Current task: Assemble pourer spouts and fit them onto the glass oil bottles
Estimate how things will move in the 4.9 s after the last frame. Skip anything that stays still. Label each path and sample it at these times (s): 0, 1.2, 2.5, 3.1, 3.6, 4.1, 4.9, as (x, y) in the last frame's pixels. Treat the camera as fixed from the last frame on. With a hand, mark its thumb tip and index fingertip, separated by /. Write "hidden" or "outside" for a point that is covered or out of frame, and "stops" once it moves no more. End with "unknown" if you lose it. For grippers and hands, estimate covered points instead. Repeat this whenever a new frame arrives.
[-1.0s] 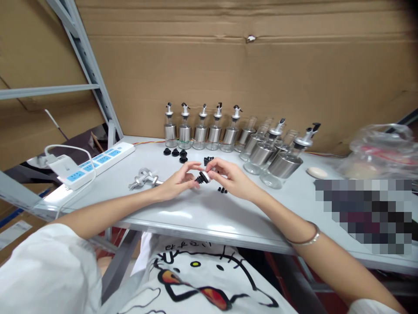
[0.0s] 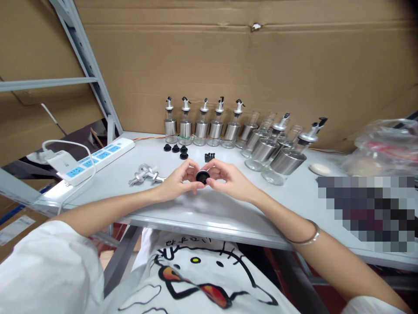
silver pourer spout with black stopper: (202, 177) (201, 181) (199, 185) (198, 187) (198, 187) (200, 187) (204, 169)
left hand: (203, 184)/(198, 173) (200, 188)/(190, 192) (200, 191)/(195, 198) (193, 193)/(186, 196) (193, 193)/(189, 198) (194, 196)/(189, 198) (201, 185)/(202, 168)
right hand: (205, 183)/(204, 175) (205, 188)/(200, 179) (202, 192)/(200, 185) (203, 195)/(203, 189) (201, 195)/(201, 188) (203, 198)/(204, 189) (206, 179)/(209, 174)

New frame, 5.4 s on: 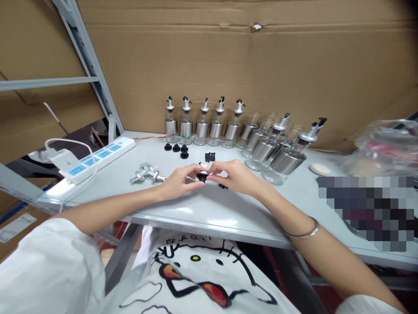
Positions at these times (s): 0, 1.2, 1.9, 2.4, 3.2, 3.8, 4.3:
black spout lever: hidden (229, 168) (227, 163) (210, 161) (207, 159) stops
left hand: (204, 184)/(207, 172) (201, 185)/(210, 177) (203, 190)/(206, 181) (203, 188)/(208, 179) (203, 182)/(204, 171) stops
right hand: (208, 176)/(210, 176) (233, 165)/(230, 168) (234, 166)/(232, 168) (217, 164)/(216, 165) (214, 164)/(215, 168) stops

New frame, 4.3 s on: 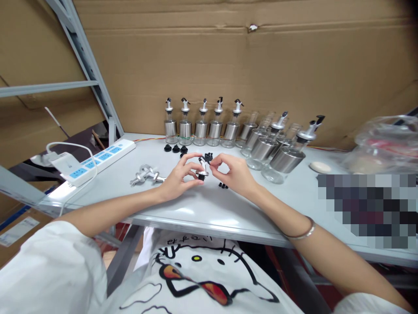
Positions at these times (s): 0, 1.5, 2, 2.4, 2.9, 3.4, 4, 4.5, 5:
silver pourer spout with black stopper: (202, 170) (204, 171) (203, 173) (201, 173) (202, 173) (217, 153) (331, 110) (358, 116) hidden
black spout lever: (204, 160) (206, 161) (204, 163) (201, 164) (203, 162) (262, 135) (339, 99) (366, 106) hidden
glass oil bottle with steel sleeve: (280, 145) (280, 145) (280, 145) (280, 145) (280, 145) (280, 145) (280, 145) (303, 141) (334, 117)
left hand: (202, 182)/(204, 174) (204, 184)/(204, 173) (203, 186)/(202, 175) (203, 186)/(201, 175) (200, 183)/(202, 176) (200, 179)/(210, 164) (200, 186)/(211, 178) (199, 187)/(211, 180) (204, 195)/(205, 161)
right hand: (213, 167)/(214, 171) (211, 164)/(214, 172) (202, 180)/(210, 177) (203, 178)/(208, 180) (200, 181)/(205, 170) (222, 158)/(212, 155) (324, 107)/(324, 103) (319, 118)/(340, 110) (379, 80)/outside

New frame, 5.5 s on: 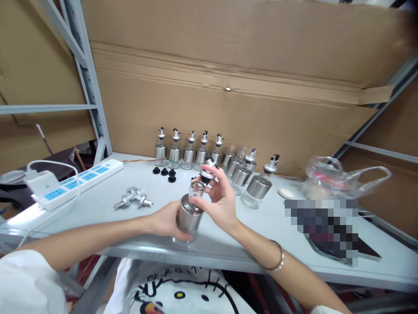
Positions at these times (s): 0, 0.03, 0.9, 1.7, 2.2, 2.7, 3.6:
silver pourer spout with black stopper: (209, 171) (209, 170) (202, 176) (201, 175) (202, 177) (199, 182) (200, 184)
black spout lever: (299, 141) (294, 142) (207, 164) (204, 159) (206, 161) (203, 170) (205, 172)
left hand: (194, 238)/(196, 216) (194, 239)/(195, 216) (197, 240)/(202, 210) (195, 245)/(201, 213) (196, 243)/(199, 219) stops
right hand: (190, 200)/(203, 169) (190, 201)/(205, 168) (194, 201)/(199, 176) (196, 202)/(200, 179) (196, 202)/(200, 179) (196, 201)/(195, 188) (197, 199)/(196, 195)

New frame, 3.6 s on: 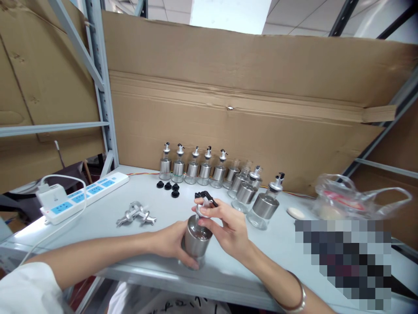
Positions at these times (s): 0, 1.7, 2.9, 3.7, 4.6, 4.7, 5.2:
silver pourer spout with black stopper: (204, 208) hidden (270, 175) (267, 176) stops
black spout lever: (208, 196) hidden (272, 168) stops
glass oil bottle with steel sleeve: (197, 238) hidden (260, 193) (255, 193) stops
left hand: (199, 271)/(201, 243) (204, 241)/(198, 248) (203, 242)/(201, 247) (198, 244)/(201, 247) (171, 204)/(173, 203) (164, 202)/(166, 199) (141, 208)/(148, 204)

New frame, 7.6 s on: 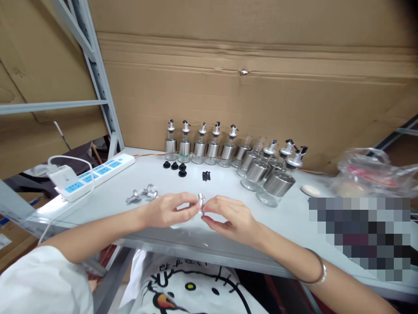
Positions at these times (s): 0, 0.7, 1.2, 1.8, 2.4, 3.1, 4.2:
small black spout cap: (224, 206) (224, 206) (224, 206) (224, 206) (224, 206) (225, 194) (214, 202)
left hand: (195, 212)/(201, 209) (197, 217)/(201, 211) (196, 208)/(202, 205) (201, 215)/(212, 206) (201, 214)/(206, 207) (200, 216)/(206, 207) (201, 221)/(207, 214)
right hand: (205, 217)/(201, 216) (207, 210)/(210, 212) (205, 210)/(203, 205) (206, 204)/(211, 209) (230, 201)/(226, 204) (226, 199)/(227, 200) (215, 205)/(213, 203)

